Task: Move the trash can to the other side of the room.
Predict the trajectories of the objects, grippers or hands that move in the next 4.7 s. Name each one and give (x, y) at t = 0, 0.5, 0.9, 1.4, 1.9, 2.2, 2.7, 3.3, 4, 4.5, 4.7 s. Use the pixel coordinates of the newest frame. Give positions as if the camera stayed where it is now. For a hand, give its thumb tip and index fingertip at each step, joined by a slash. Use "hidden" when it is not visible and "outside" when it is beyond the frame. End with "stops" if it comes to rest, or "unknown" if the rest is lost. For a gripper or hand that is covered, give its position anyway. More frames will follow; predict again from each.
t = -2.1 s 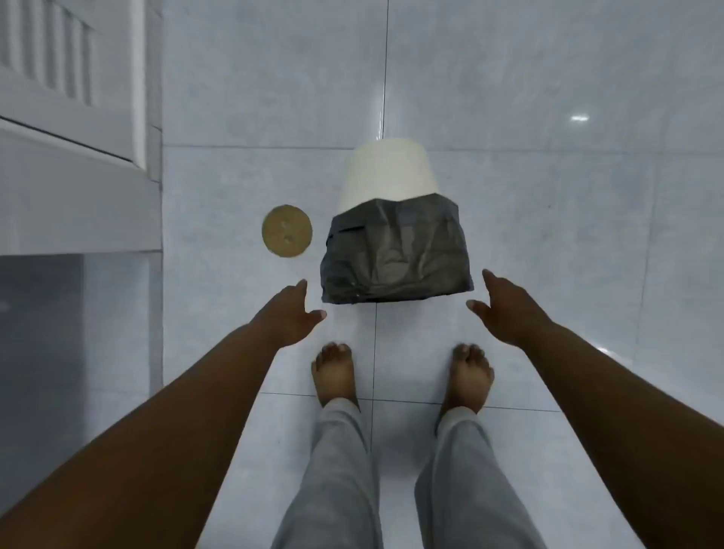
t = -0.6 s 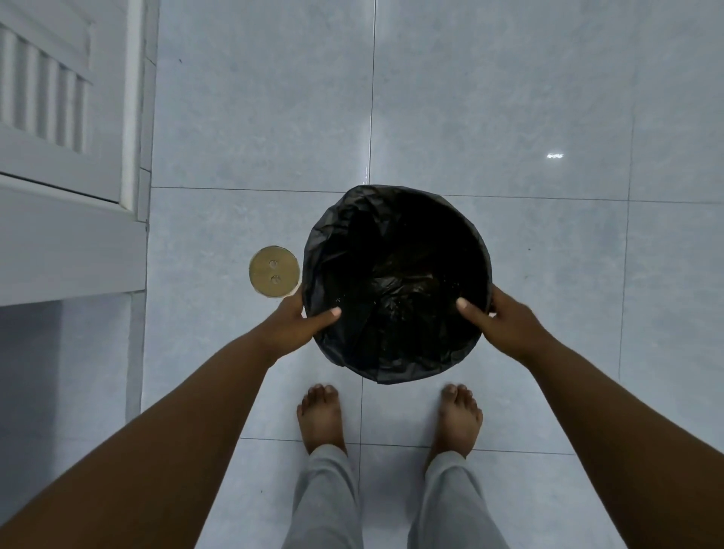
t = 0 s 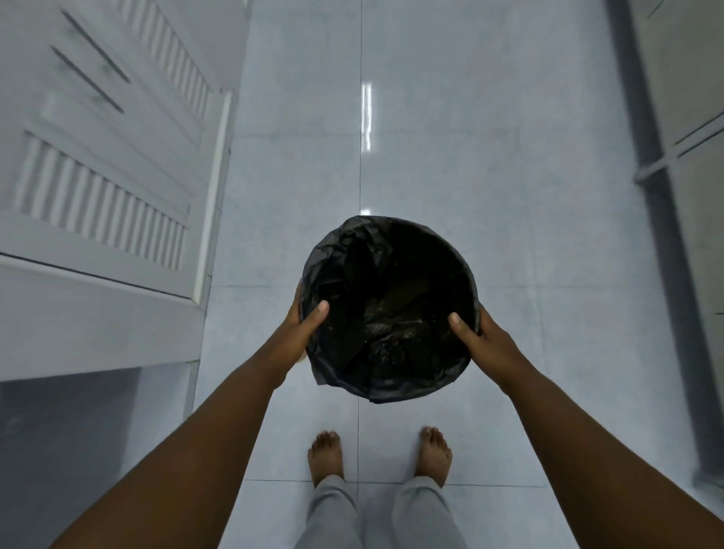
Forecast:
white trash can with black liner: (389, 308) (554, 58) outside outside outside outside outside outside outside outside outside

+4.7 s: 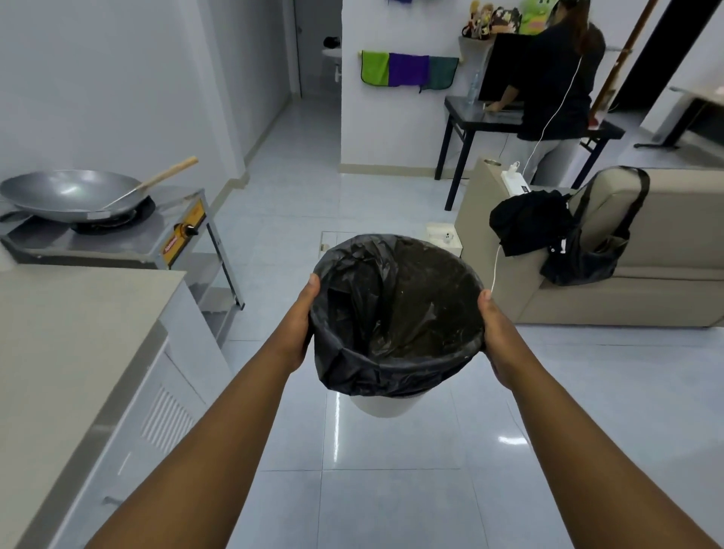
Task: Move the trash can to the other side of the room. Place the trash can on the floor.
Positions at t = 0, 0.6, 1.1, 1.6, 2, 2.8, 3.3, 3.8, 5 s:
white trash can with black liner: (396, 320) (406, 208) (395, 165) (373, 128) (359, 112) (291, 96) (248, 101) (234, 133) (249, 231)
left hand: (321, 273)/(347, 279) (360, 177)/(371, 190) (358, 140)/(367, 154) (341, 109)/(348, 122) (333, 95)/(336, 109) (268, 84)/(269, 95) (227, 90)/(227, 98) (219, 127)/(218, 136) (267, 258)/(264, 266)
right hand: (483, 286)/(464, 290) (459, 185)/(442, 193) (435, 145)/(425, 161) (404, 115)/(398, 130) (385, 97)/(379, 112) (309, 79)/(304, 95) (260, 86)/(255, 101) (238, 123)/(235, 136) (248, 210)/(246, 220)

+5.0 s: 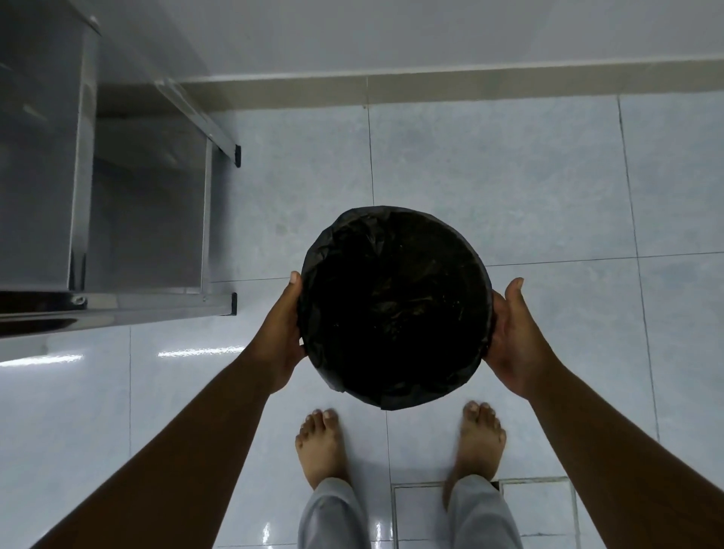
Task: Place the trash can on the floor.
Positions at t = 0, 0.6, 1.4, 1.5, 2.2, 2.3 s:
white trash can with black liner: (396, 307) (394, 307) (386, 180) (383, 156) (378, 88) (378, 88)
left hand: (308, 384)/(288, 372) (268, 340)/(306, 357) (289, 225)/(337, 237) (287, 197)/(336, 213) (286, 125)/(332, 151) (282, 128)/(324, 158)
right hand: (510, 281)/(459, 278) (516, 345)/(465, 352) (488, 225)/(439, 236) (482, 200)/(436, 216) (474, 124)/(433, 155) (482, 127)/(443, 162)

